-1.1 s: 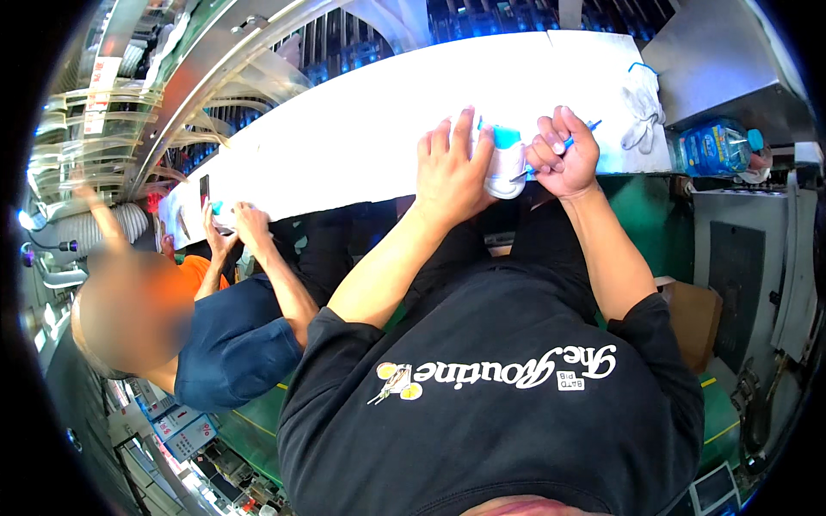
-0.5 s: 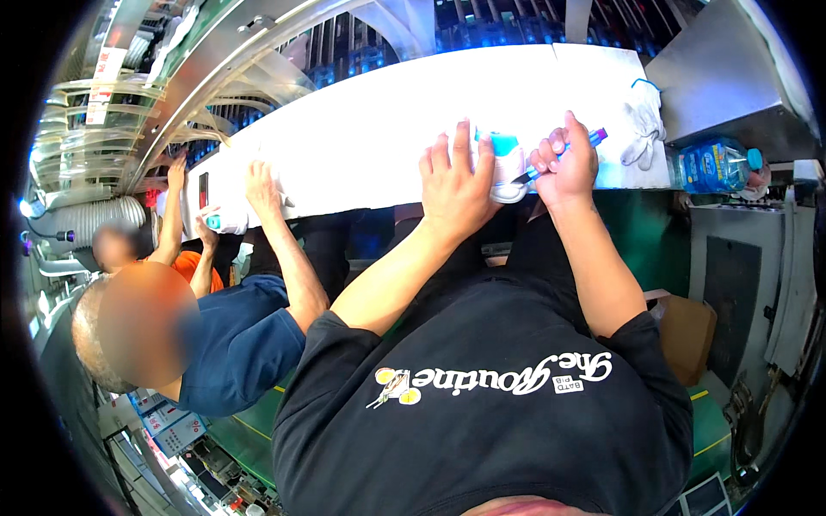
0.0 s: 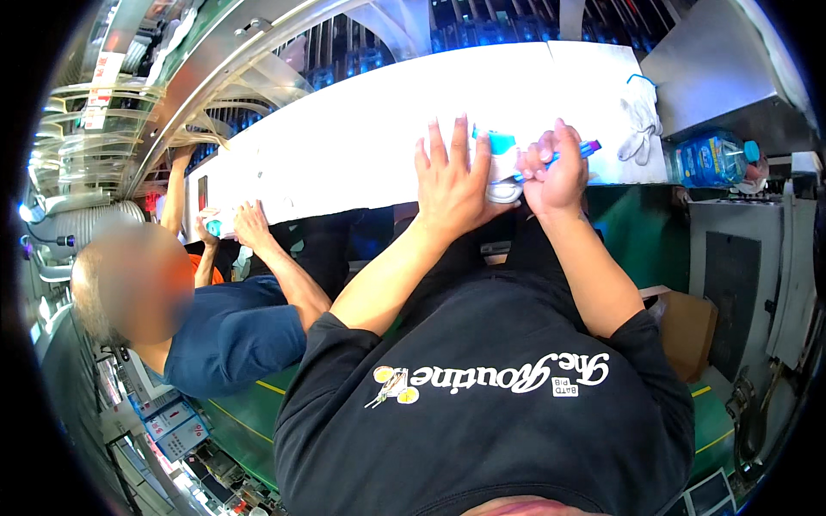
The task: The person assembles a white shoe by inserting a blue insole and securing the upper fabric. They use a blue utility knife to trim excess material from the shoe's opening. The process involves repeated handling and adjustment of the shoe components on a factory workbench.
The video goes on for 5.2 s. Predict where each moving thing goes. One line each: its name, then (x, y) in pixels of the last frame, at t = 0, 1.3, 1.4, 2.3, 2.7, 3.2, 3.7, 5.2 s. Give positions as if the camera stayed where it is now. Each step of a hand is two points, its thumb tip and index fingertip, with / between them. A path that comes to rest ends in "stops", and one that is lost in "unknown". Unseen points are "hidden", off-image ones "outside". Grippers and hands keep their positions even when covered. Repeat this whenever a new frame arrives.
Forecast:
white shoe with teal-blue insert: (498, 164) (486, 182) (490, 182) (453, 178) (438, 185) (480, 174) (501, 165) (464, 182)
blue utility knife: (552, 161) (557, 163) (557, 165) (547, 128) stops
left hand: (499, 193)/(484, 136) (490, 211)/(479, 171) (491, 212)/(483, 171) (461, 220)/(426, 160) (457, 225)/(421, 162) (484, 205)/(470, 163) (493, 201)/(483, 142) (414, 132)/(416, 140)
right hand: (556, 122)/(555, 142) (552, 130)/(561, 149) (549, 136)/(559, 153) (484, 187)/(481, 113) (442, 220)/(423, 141) (468, 205)/(482, 132) (487, 184)/(503, 131) (492, 202)/(490, 192)

